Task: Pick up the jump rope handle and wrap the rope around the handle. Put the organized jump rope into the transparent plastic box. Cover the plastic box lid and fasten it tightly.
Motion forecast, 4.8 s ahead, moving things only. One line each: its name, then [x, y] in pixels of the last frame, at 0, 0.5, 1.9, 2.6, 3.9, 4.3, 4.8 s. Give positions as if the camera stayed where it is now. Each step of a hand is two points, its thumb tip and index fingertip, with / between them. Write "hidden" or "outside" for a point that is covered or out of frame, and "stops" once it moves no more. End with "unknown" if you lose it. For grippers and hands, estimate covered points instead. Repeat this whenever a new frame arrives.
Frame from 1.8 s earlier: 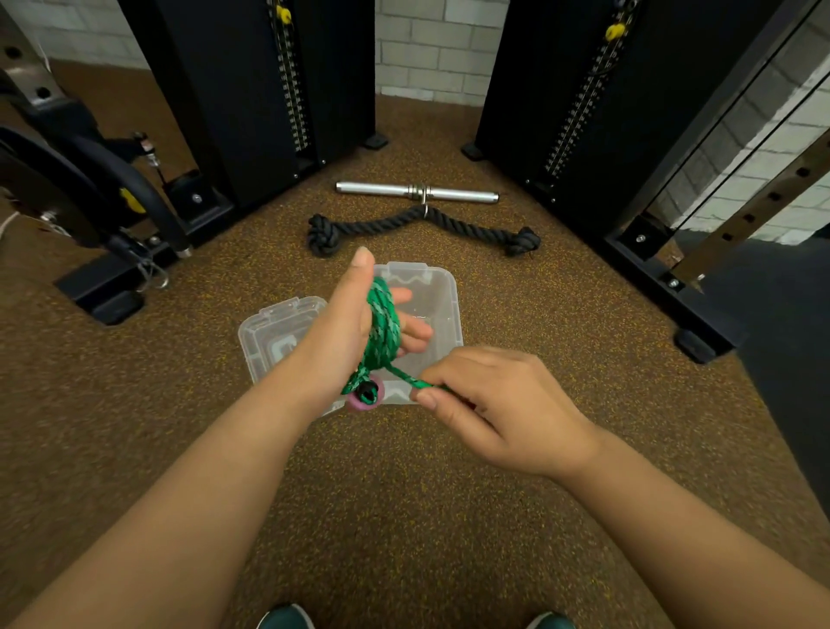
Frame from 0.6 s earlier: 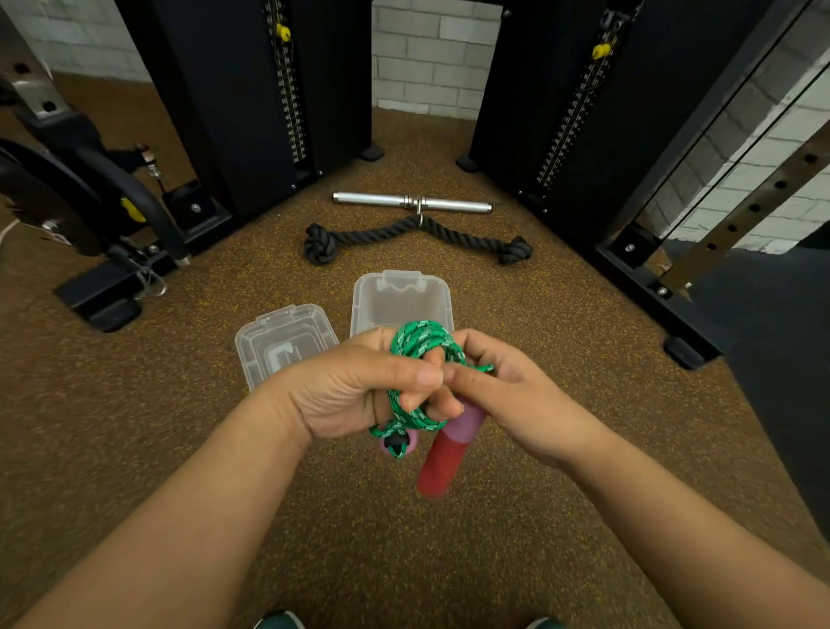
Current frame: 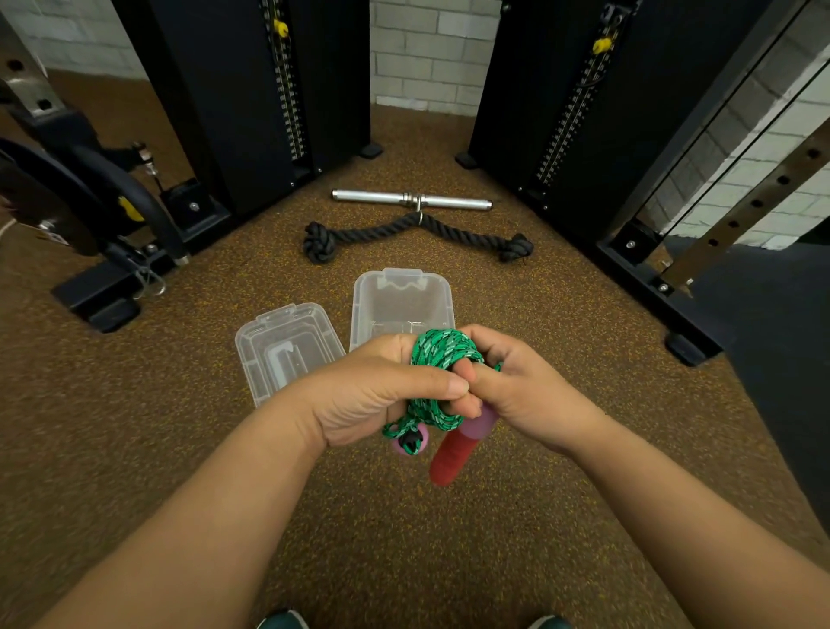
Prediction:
green jump rope with red and pink handles: [444, 397] [452, 391] [414, 294] [411, 338] stops
clear plastic lid with white handle: [290, 355] [290, 355] [290, 355] [290, 355] [290, 355] [294, 362] [279, 342]
left hand: [463, 395]/[479, 384] [446, 367]/[451, 348] [397, 251]/[396, 246] [405, 301]/[397, 299] [298, 396]/[304, 379] [306, 422]/[311, 399] [275, 390]/[291, 367]
right hand: [436, 366]/[433, 363] [453, 371]/[449, 367] [407, 312]/[414, 306] [400, 348]/[408, 343] [340, 344]/[339, 323] [303, 399]/[292, 385] [303, 388]/[293, 355]

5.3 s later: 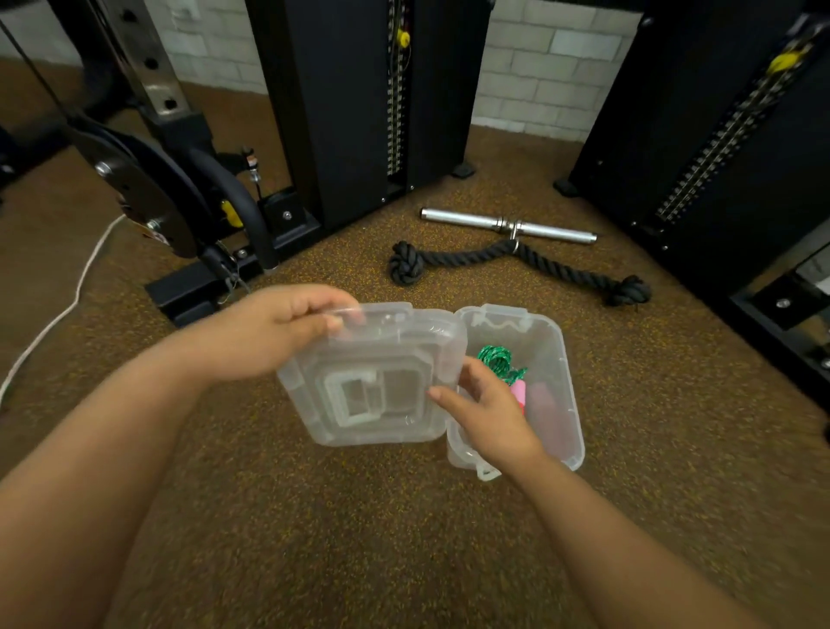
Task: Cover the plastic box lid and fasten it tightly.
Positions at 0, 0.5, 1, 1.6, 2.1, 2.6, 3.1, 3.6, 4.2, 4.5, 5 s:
clear plastic lid with white handle: [379, 374] [522, 348] [519, 376] [516, 383] [511, 385] [515, 386] [513, 389] [514, 390] [516, 390] stops
left hand: [345, 318]/[372, 322] [465, 350]/[464, 338] [470, 375]/[470, 372] [463, 383]/[459, 383] [461, 385]/[454, 384] [465, 325]/[458, 315] [488, 292]/[465, 313] [508, 299]/[486, 296] [507, 309]/[500, 301] [493, 338]/[479, 304] [463, 427]/[452, 408]
right hand: [432, 392]/[434, 365] [583, 348]/[602, 329] [578, 377]/[563, 362] [567, 381]/[562, 384] [547, 383]/[563, 357] [513, 395]/[505, 371] [513, 401]/[502, 379] [513, 400]/[504, 377] [514, 402]/[504, 380] [513, 397]/[505, 377] [578, 453]/[568, 440]

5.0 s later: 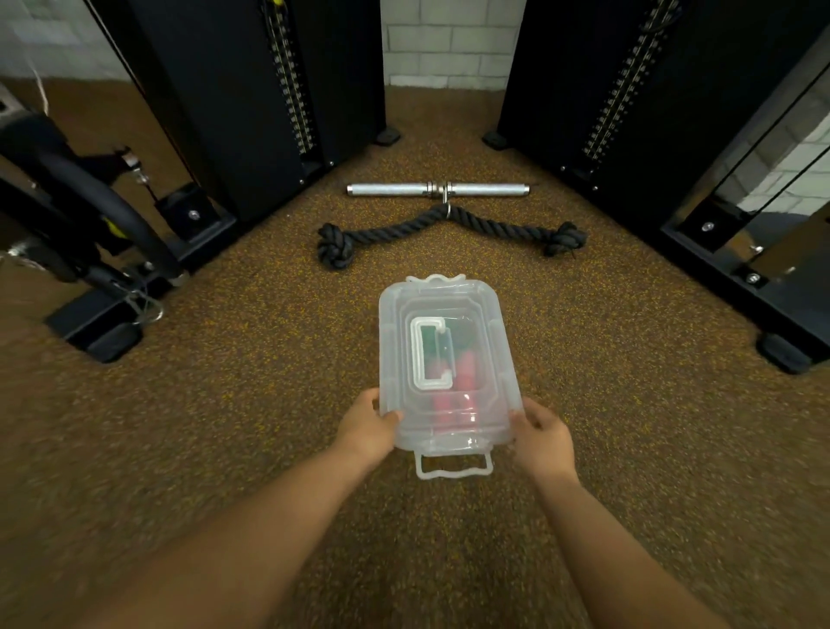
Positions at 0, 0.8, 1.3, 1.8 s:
left hand: [400, 411]/[389, 393] [415, 432]/[427, 443] [413, 443]/[422, 435] [416, 448]/[420, 440]
right hand: [515, 416]/[504, 405] [496, 429]/[498, 439] [504, 441]/[500, 430] [509, 433]/[505, 424]

